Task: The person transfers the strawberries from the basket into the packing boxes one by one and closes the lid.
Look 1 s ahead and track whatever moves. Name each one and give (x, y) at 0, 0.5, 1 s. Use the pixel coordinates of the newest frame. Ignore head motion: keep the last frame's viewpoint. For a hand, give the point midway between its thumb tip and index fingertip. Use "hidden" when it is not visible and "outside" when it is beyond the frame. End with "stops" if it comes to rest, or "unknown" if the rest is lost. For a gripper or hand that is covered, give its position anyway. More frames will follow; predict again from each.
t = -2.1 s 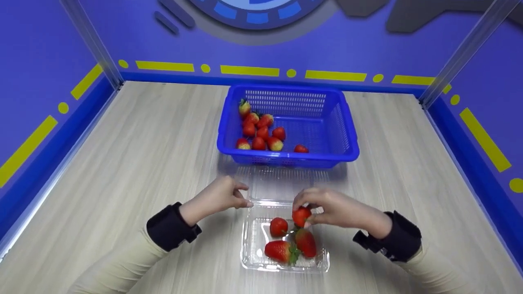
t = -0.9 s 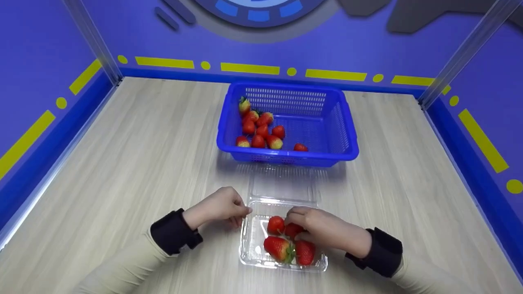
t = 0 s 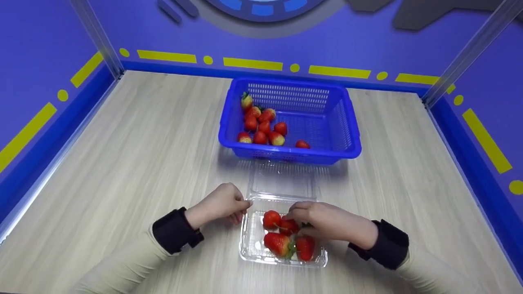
left hand: (250, 214) (244, 184) (244, 98)
right hand: (296, 230) (312, 178) (315, 120)

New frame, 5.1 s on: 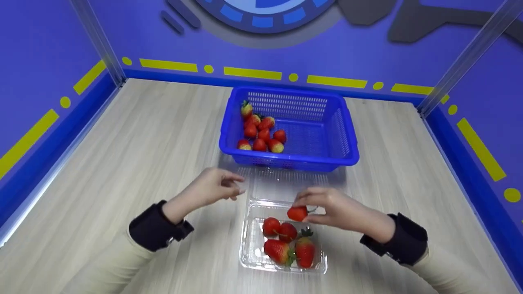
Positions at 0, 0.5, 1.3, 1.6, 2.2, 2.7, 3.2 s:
small red strawberry: (297, 213) (299, 227) (295, 230) stops
left hand: (247, 189) (251, 215) (252, 224) (252, 223) (243, 214) (239, 145) (248, 101)
right hand: (300, 217) (301, 233) (298, 235) (297, 235) (308, 212) (316, 160) (315, 118)

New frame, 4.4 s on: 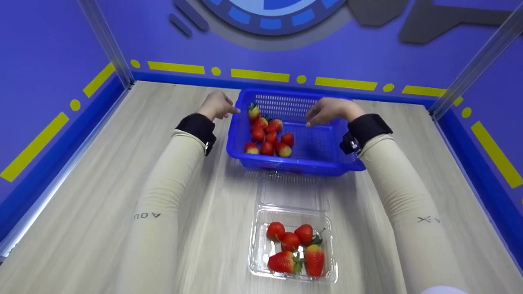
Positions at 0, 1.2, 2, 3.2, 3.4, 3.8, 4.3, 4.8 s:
small red strawberry: hidden hidden hidden (304, 144) (306, 137) (311, 126) (314, 133) (309, 153)
left hand: (239, 113) (240, 126) (240, 125) (238, 117) (239, 111) (247, 113) (256, 130) (260, 147)
right hand: (309, 126) (300, 160) (300, 164) (304, 146) (306, 139) (311, 128) (314, 134) (310, 153)

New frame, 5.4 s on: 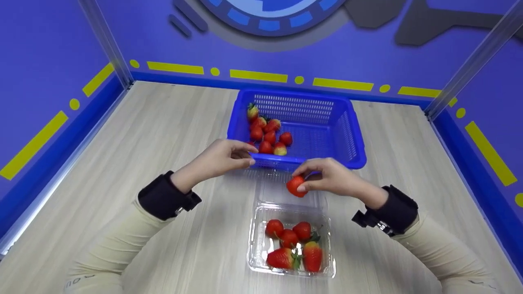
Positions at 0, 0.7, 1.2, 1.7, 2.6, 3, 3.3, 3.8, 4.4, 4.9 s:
small red strawberry: (297, 186) (286, 224) (277, 241) (273, 246) (273, 251) (273, 252) (274, 251) (275, 246) stops
left hand: (259, 162) (256, 206) (255, 226) (256, 230) (257, 232) (257, 231) (257, 230) (249, 222) (244, 166) (249, 127)
right hand: (299, 186) (286, 226) (279, 243) (277, 248) (275, 255) (276, 256) (278, 253) (287, 242) (298, 190) (307, 148)

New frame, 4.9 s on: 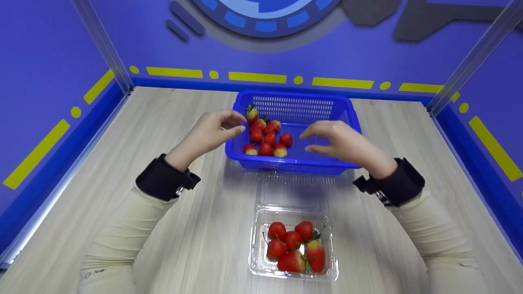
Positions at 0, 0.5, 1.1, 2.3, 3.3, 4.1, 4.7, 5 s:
small red strawberry: (286, 140) (286, 140) (286, 140) (285, 139) (285, 138) (293, 122) (300, 117) (304, 122)
left hand: (247, 130) (242, 110) (238, 107) (239, 125) (239, 123) (237, 106) (251, 107) (254, 112)
right hand: (306, 149) (305, 118) (298, 118) (287, 141) (289, 144) (295, 129) (300, 124) (303, 128)

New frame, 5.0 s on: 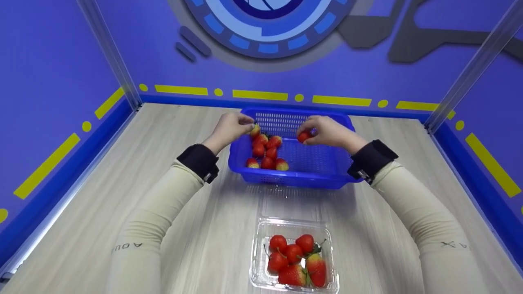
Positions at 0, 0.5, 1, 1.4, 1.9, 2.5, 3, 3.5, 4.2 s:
small red strawberry: (304, 137) (310, 155) (305, 184) (301, 211) (296, 228) (289, 241) (287, 243) (285, 246) (285, 248)
left hand: (256, 127) (256, 138) (259, 159) (263, 182) (265, 209) (260, 222) (261, 232) stops
right hand: (304, 143) (309, 163) (305, 192) (300, 219) (297, 236) (290, 247) (288, 246) (286, 249) (284, 253)

